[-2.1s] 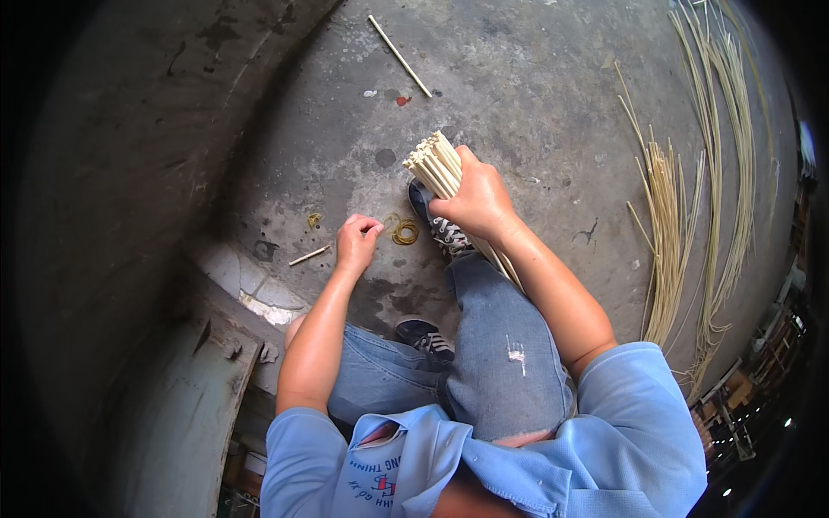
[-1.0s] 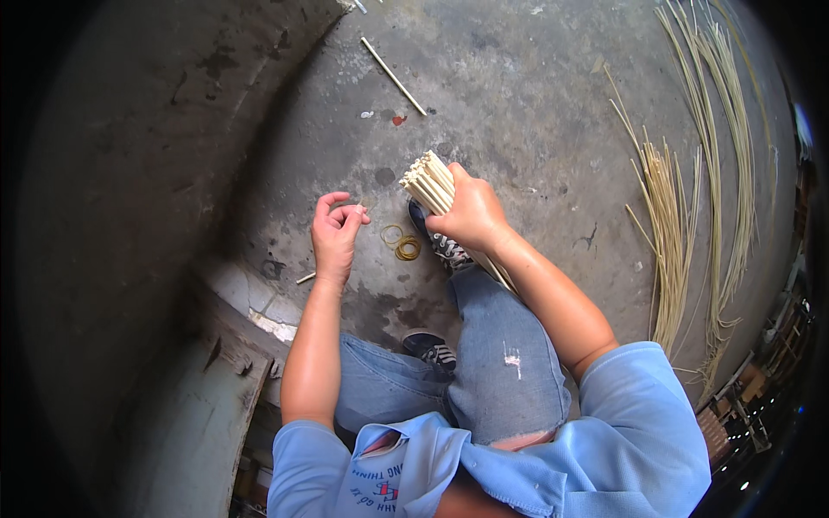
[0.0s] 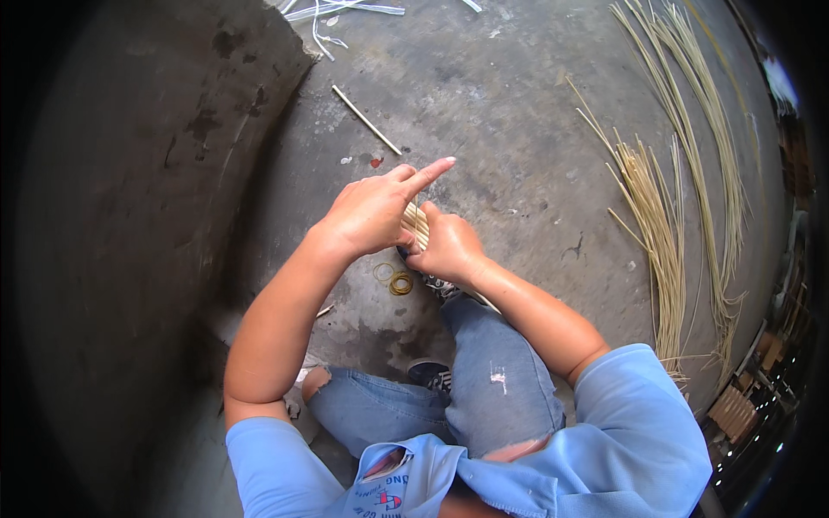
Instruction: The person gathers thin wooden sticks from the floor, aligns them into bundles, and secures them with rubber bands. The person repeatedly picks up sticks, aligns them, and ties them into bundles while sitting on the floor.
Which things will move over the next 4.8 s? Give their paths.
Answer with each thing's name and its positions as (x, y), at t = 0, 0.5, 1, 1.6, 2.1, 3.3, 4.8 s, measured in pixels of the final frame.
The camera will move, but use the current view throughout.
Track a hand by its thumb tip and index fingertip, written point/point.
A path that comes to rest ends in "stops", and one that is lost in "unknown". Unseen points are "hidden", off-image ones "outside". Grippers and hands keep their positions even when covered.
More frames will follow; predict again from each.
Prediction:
yellow rubber band: (417, 210) (397, 210) (404, 209) (403, 263) (400, 287) (367, 243) (400, 215)
left hand: (403, 242)/(447, 159) (400, 255)/(416, 172) (411, 254)/(423, 174) (402, 302)/(392, 308) (402, 371)/(392, 379) (346, 231)/(363, 212) (406, 210)/(401, 195)

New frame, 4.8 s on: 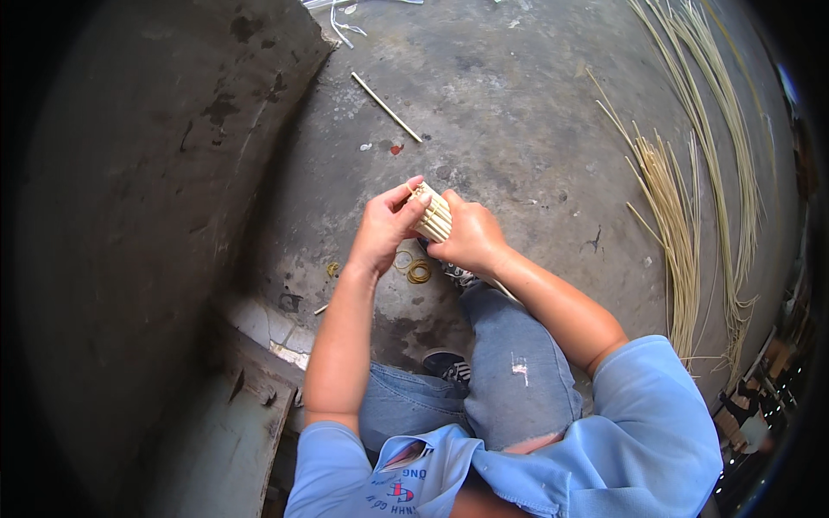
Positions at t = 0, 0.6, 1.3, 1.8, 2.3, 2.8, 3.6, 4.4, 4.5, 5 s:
yellow rubber band: (422, 202) (440, 211) (405, 209) (320, 192) hidden hidden hidden hidden hidden hidden
small tangle of yellow rubber bands: (332, 269) (332, 269) (332, 269) (332, 269) (332, 269) (335, 269) (312, 254) (317, 235) (319, 235) (324, 237)
left hand: (429, 197)/(424, 182) (478, 162)/(467, 177) (405, 195)/(407, 203) (331, 202)/(327, 200) (302, 260)/(295, 253) (332, 264)/(327, 264) (316, 252)/(315, 255) (314, 247)/(313, 246) (305, 246)/(303, 246) (322, 231)/(315, 230)

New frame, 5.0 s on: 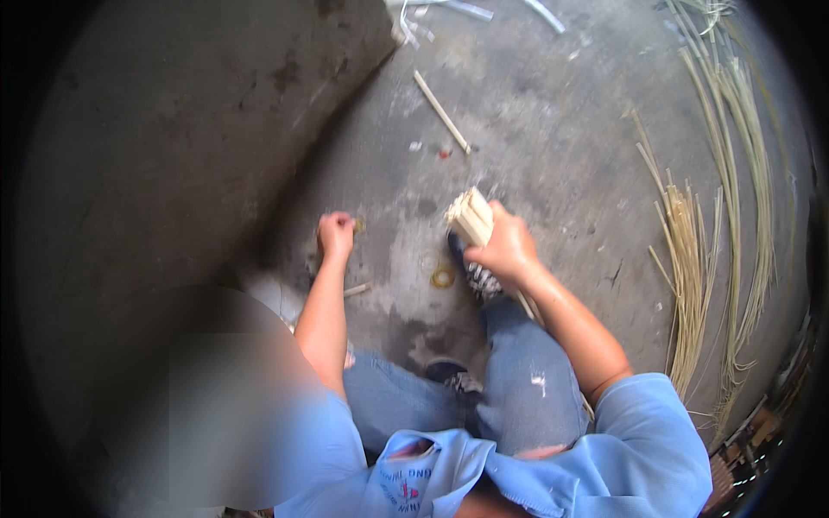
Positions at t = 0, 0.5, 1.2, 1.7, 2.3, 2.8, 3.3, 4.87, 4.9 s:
small tangle of yellow rubber bands: (359, 227) (395, 209) (451, 236) (412, 229) (412, 229) (412, 229) (412, 229) hidden hidden
yellow rubber band: (434, 262) (434, 262) (434, 262) (434, 262) (434, 262) (434, 262) (428, 262) (460, 192) (460, 199)
left hand: (357, 221)/(350, 220) (384, 207)/(379, 209) (443, 235)/(442, 237) (389, 227)/(382, 226) (392, 176)/(382, 169) (424, 258)/(418, 256) (422, 257)/(416, 258) (451, 230)/(464, 145) (454, 230)/(476, 147)

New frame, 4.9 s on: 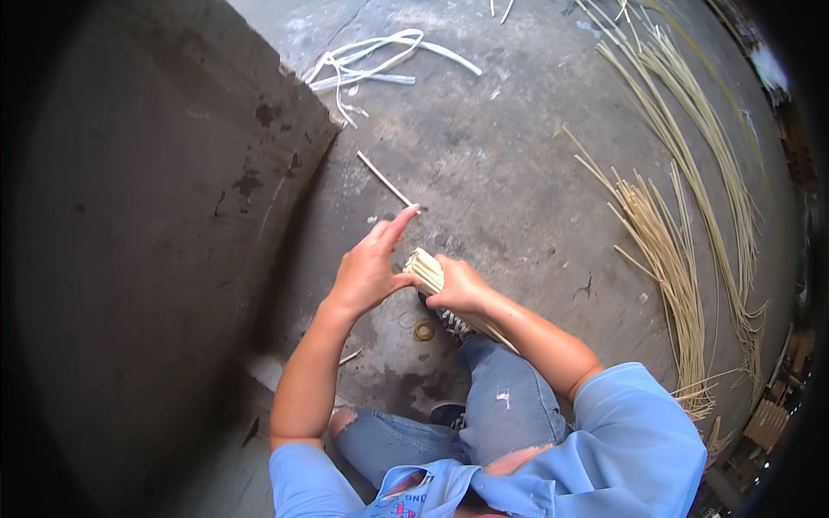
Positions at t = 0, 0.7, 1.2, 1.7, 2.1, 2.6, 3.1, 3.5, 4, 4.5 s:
bundle of thin wooden sticks: (429, 276) (429, 277) (430, 276) (431, 273) (432, 272) (429, 273) (434, 265) (458, 255) (447, 276) (444, 275)
yellow rubber band: (404, 259) (425, 264) (419, 268) (419, 267) (414, 297) (434, 299) (418, 322) (407, 306) (406, 287) (401, 294)
left hand: (412, 285)/(411, 209) (421, 290)/(424, 236) (419, 288)/(414, 237) (428, 291)/(417, 238) (411, 310)/(411, 302) (448, 337)/(449, 333) (400, 401)/(393, 413) (361, 355)/(351, 324) (365, 288)/(371, 271) (364, 291)/(379, 270)
right hand: (428, 303)/(434, 273) (428, 302)/(435, 271) (430, 300)/(435, 270) (433, 297)/(439, 270) (432, 295)/(437, 268) (429, 296)/(436, 268) (433, 288)/(439, 260) (454, 279)/(457, 250) (445, 301)/(446, 268) (443, 301)/(444, 268)

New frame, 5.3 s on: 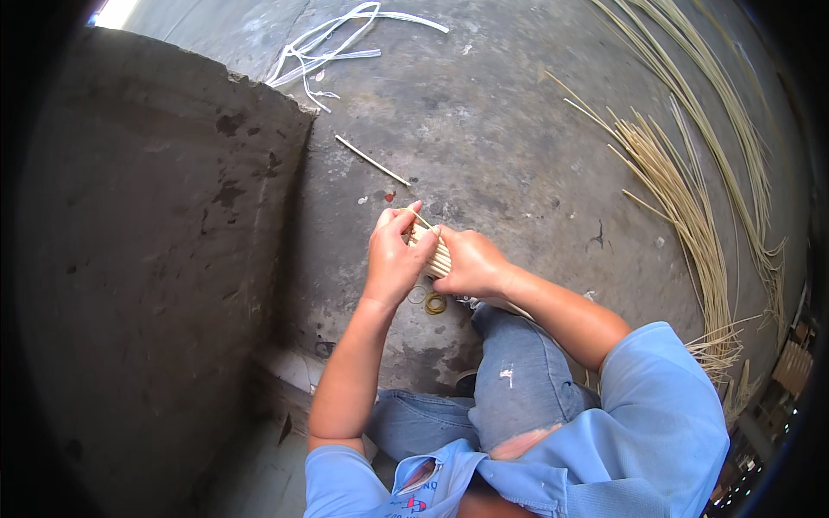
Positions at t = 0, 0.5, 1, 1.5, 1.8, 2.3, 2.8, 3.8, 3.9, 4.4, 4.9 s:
bundle of thin wooden sticks: (435, 256) (426, 261) (428, 260) (430, 260) (431, 261) (430, 258) (429, 257) (448, 239) (452, 236) (441, 248) (436, 248)
yellow rubber band: (424, 221) (424, 228) (425, 244) (426, 257) (439, 223) (422, 280) (432, 293) (409, 290) (414, 283) (410, 260) (429, 241)
left hand: (435, 232)/(418, 208) (438, 186)/(440, 198) (469, 242)/(460, 263) (395, 229)/(417, 251) (456, 154)/(460, 190) (431, 317)/(432, 333) (440, 353)/(430, 356) (368, 335)/(363, 319) (378, 321)/(369, 290) (378, 261)/(383, 237) (420, 243)/(414, 216)
right hand: (438, 283)/(437, 244) (434, 289)/(435, 251) (433, 288)/(436, 253) (437, 287)/(437, 252) (438, 288)/(439, 252) (436, 284)/(439, 250) (434, 284)/(432, 248) (442, 266)/(435, 217) (445, 264)/(439, 215) (440, 271)/(436, 225) (440, 273)/(440, 237)

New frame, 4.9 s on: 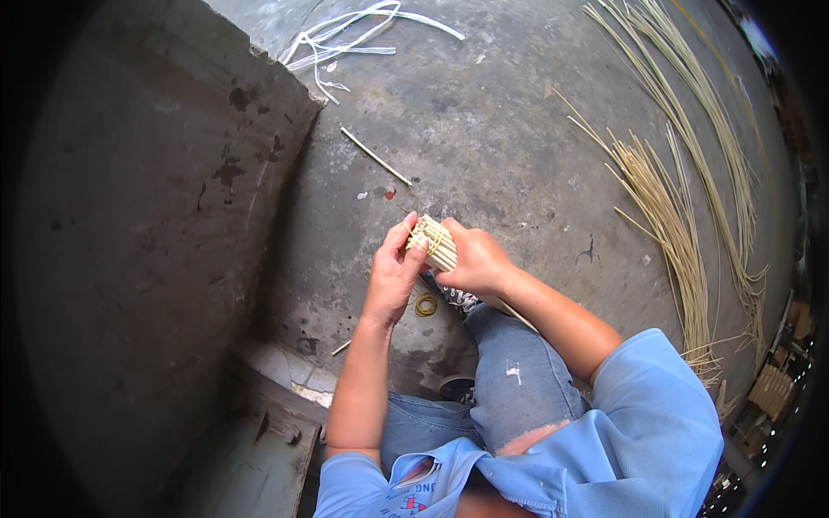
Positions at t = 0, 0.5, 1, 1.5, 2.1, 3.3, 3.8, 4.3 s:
bundle of thin wooden sticks: (438, 247) (434, 245) (759, 360) hidden hidden hidden hidden hidden
yellow rubber band: (433, 240) (430, 239) (760, 285) hidden hidden hidden hidden hidden
left hand: (425, 240)/(418, 215) (438, 222)/(438, 221) (741, 214)/(707, 192) unknown
right hand: (439, 273)/(442, 238) (438, 272)/(439, 230) (687, 330)/(716, 237) unknown

